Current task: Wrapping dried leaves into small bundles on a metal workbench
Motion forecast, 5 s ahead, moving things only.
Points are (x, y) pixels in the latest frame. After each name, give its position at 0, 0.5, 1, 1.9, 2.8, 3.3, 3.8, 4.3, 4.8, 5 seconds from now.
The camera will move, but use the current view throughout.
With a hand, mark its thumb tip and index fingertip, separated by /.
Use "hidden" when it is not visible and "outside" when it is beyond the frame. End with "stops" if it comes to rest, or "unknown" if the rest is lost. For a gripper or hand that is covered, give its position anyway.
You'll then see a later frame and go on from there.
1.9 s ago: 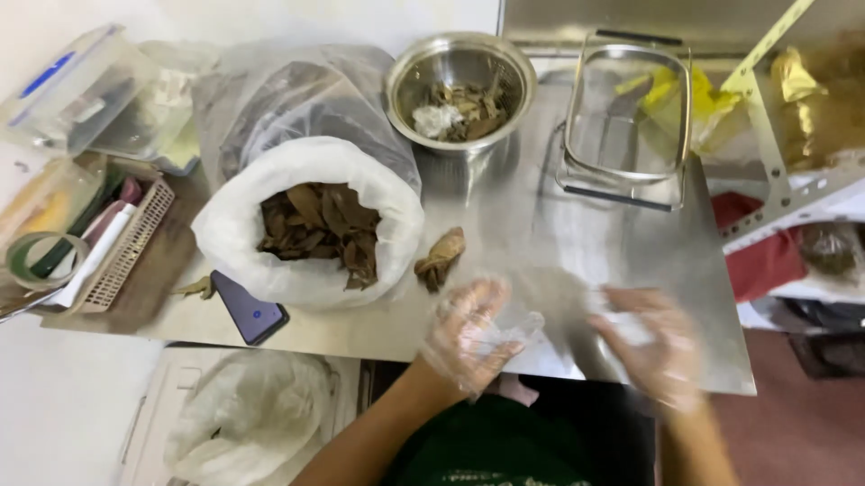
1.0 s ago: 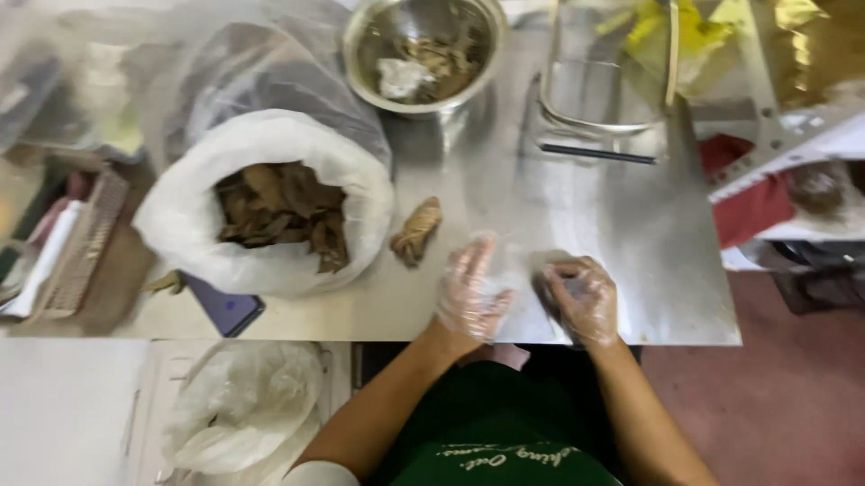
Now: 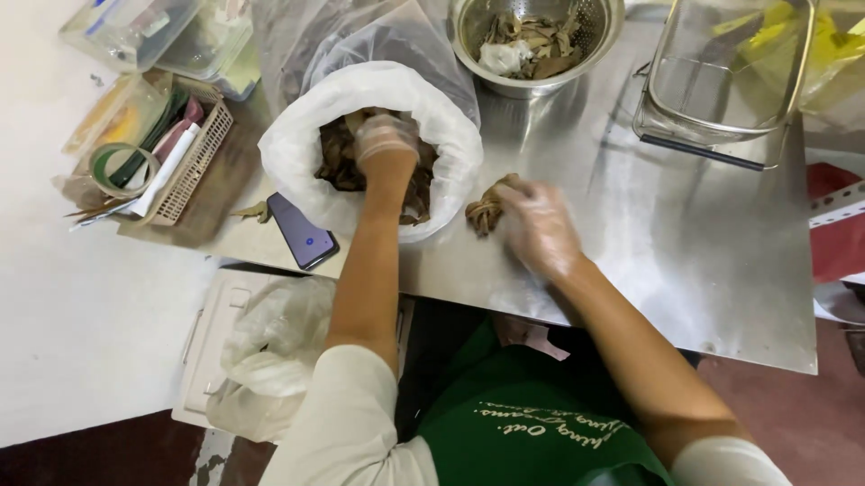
left hand: (417, 122)/(399, 130) (397, 233)/(377, 226) (384, 331)/(372, 323) (409, 331)/(418, 326) (318, 273)/(306, 279) (293, 255)/(293, 238) (276, 275)/(257, 264) (336, 262)/(326, 256) (457, 277)/(463, 281) (496, 259)/(476, 242)
right hand: (514, 218)/(501, 196) (524, 224)/(523, 196) (516, 227)/(515, 199) unknown

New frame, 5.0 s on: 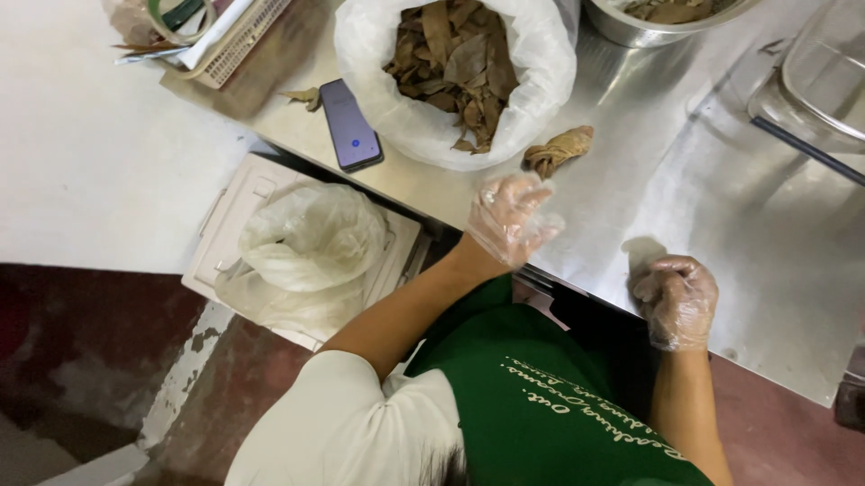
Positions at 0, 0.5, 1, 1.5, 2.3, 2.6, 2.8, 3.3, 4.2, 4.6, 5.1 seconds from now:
crumpled brown cloth: (557, 150) (557, 150) (560, 149) (678, 132) (644, 130) (650, 125) (658, 128) (807, 142) (755, 141) (725, 129) (722, 126)
rectangular wire mesh basket: (818, 81) (818, 81) (818, 81) (818, 81) outside outside outside stops
broad dried brown leaf: hidden hidden (508, 103) (703, 121) (651, 57) (660, 52) (675, 64) (679, 104) (687, 99) (699, 119) (707, 109)
left hand: (563, 209)/(553, 184) (459, 66)/(449, 39) (498, 93)/(488, 96) (672, 96)/(665, 101) (636, 61)/(647, 64) (647, 60)/(659, 65) (657, 70)/(668, 74) (657, 109)/(654, 103) (669, 108)/(663, 110) (683, 149)/(689, 148) (676, 132)/(668, 139)
right hand: (659, 287)/(657, 273) (605, 246)/(621, 220) (567, 158)/(564, 141) (677, 108)/(688, 113) outside/(819, 151) outside/(860, 153) (684, 129)/(695, 117) (828, 135)/(805, 119) (795, 118)/(772, 98) (767, 99)/(750, 83) (769, 103)/(746, 94)

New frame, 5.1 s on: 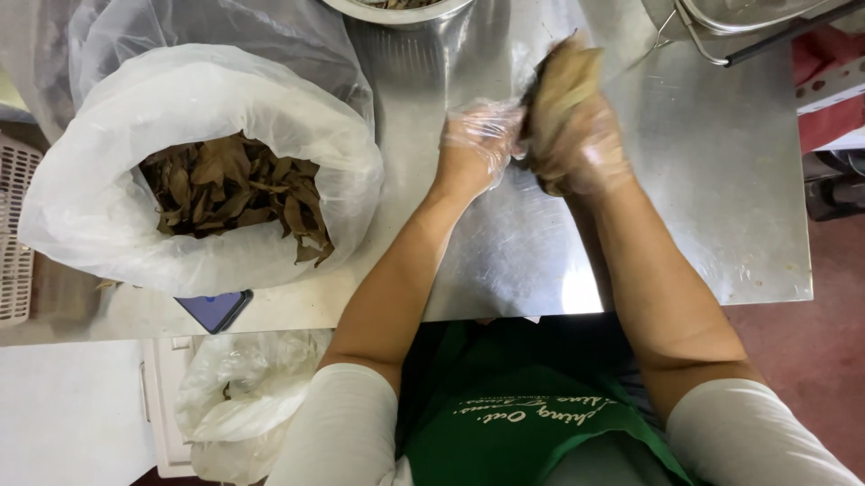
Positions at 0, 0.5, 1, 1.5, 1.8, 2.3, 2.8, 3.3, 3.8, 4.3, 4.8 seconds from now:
crumpled brown cloth: (564, 105) (580, 116) (554, 139) (577, 129) (513, 131) (538, 173) (582, 110) (549, 155) (559, 148) (648, 112) (526, 177)
broad dried brown leaf: (541, 81) (536, 133) (531, 182) (527, 175) (524, 158) (521, 136) (547, 138) (506, 139) (507, 117) (520, 155) (502, 166)
left hand: (526, 115)/(523, 122) (509, 125)/(509, 111) (520, 141)/(520, 80) (521, 142)/(525, 96) (484, 119)/(490, 120) (494, 108)/(490, 115) (506, 124)/(501, 113) (499, 111)/(499, 105) (481, 96)/(485, 97) (489, 137)/(506, 103) (488, 151)/(493, 146)
right hand: (598, 57)/(571, 48) (609, 52)/(579, 54) (593, 63)/(564, 74) (611, 51)/(575, 80) (506, 150)/(495, 125) (536, 182)/(511, 186) (579, 106)/(566, 81) (574, 145)/(557, 111) (527, 182)/(561, 130) (648, 139)/(639, 133) (549, 208)/(507, 186)

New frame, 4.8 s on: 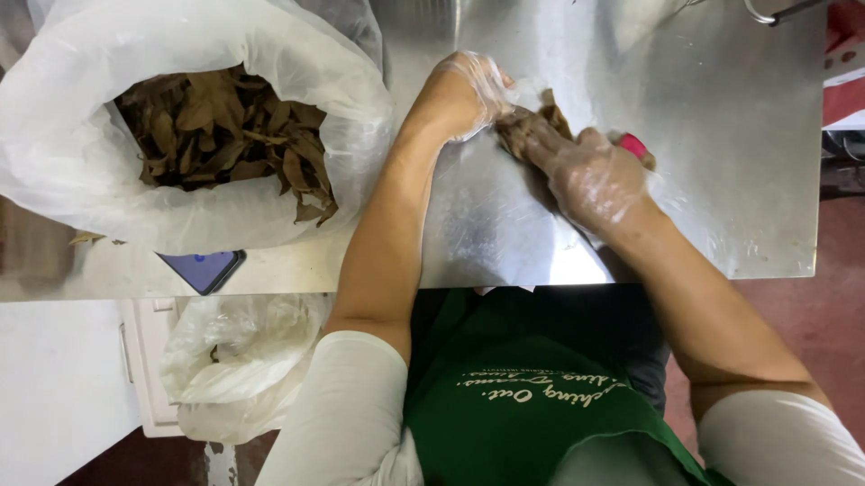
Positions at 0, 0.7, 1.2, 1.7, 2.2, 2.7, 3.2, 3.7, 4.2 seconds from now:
crumpled brown cloth: (547, 138) (539, 141) (597, 137) (558, 160) (580, 182) (578, 177) (583, 174) (614, 106) (599, 109)
rectangular wire mesh basket: (787, 5) (787, 5) (787, 5) (787, 5) outside outside outside outside outside
broad dried brown leaf: (514, 128) (511, 126) outside outside stops
left hand: (501, 110)/(507, 104) (494, 111)/(499, 109) outside outside outside outside outside (255, 142)/(264, 133) (228, 63)/(241, 92)
right hand: (569, 173)/(526, 148) (546, 170)/(532, 153) (677, 146)/(608, 123) (569, 138)/(543, 128) (586, 167)/(559, 167) (585, 160)/(559, 157) (587, 159)/(565, 157) (676, 59)/(621, 48) (674, 55)/(587, 30)

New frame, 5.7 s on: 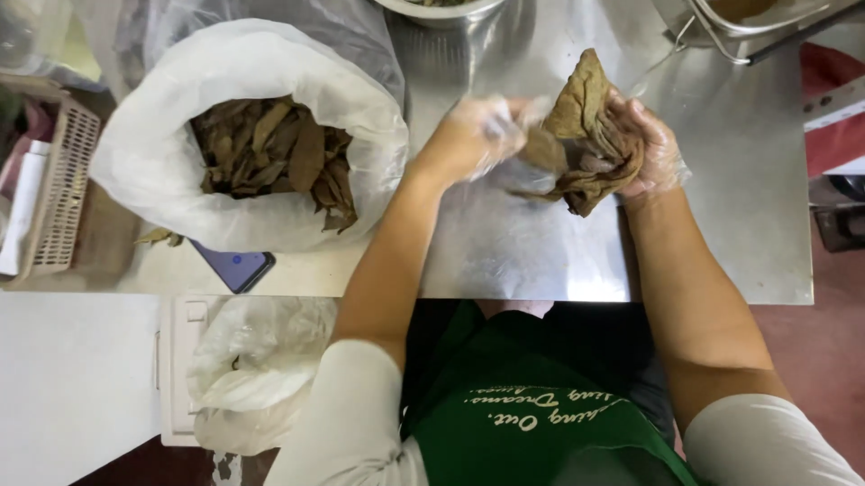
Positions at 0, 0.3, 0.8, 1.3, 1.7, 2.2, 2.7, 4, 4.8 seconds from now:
crumpled brown cloth: (592, 138) (588, 129) (527, 126) (531, 148) (527, 133) (536, 139) (520, 144) (532, 150) (546, 120)
oval dried brown leaf: (541, 149) (539, 139) (505, 130) (510, 129) (517, 154) (521, 153) (503, 153) (508, 139) (521, 142)
narrow curled dried leaf: (538, 194) (547, 229) stops
left hand: (518, 134)/(528, 128) (524, 130)/(530, 96) (489, 109)/(492, 79) (495, 103)/(501, 73) (497, 117)/(512, 104) (499, 119)/(515, 88) (509, 115)/(513, 89) (505, 110)/(515, 84) (511, 95)/(519, 81)
right hand: (633, 104)/(598, 91) (603, 111)/(578, 69) (546, 152)/(512, 122) (544, 170)/(521, 170) (537, 148)/(507, 142) (542, 144)/(527, 151) (521, 161)/(501, 159) (543, 169)/(515, 168) (549, 135)/(522, 125)

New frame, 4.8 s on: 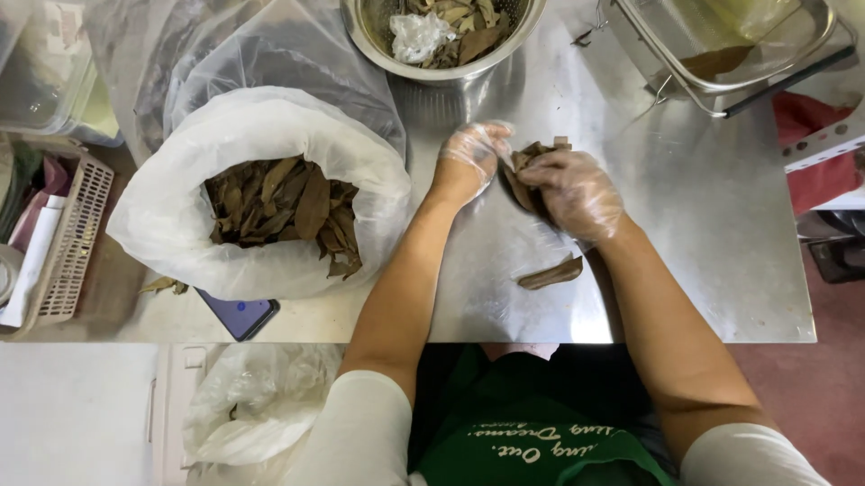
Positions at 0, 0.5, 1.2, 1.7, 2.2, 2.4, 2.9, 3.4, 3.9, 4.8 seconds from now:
crumpled brown cloth: (541, 169) (521, 171) (544, 205) (542, 205) (548, 207) (558, 193) (563, 175) (586, 181) (615, 168) (557, 243)
oval dried brown leaf: (518, 186) (504, 187) (508, 198) (507, 191) (503, 124) (603, 11) (702, 75) stops
narrow curled dried leaf: (550, 274) (550, 274) (550, 274) (550, 274) (550, 274) (550, 274) (550, 274) (603, 260) (571, 238) (539, 180)
left hand: (506, 145)/(513, 132) (495, 150)/(507, 134) (509, 161)/(512, 139) (509, 163)/(508, 137) (470, 91)/(465, 86) (563, 19)/(548, 6) (638, 231)/(615, 204) (623, 308)/(626, 263) (565, 250)/(568, 243) (555, 213)/(553, 192)
right hand: (544, 182)/(518, 173) (541, 186)/(512, 187) (537, 207)/(516, 210) (545, 222)/(521, 229) (560, 222)/(537, 223) (557, 193)/(553, 192) (568, 187)/(563, 175) (592, 168)/(591, 146) (646, 153)/(635, 135) (614, 239)/(558, 221)

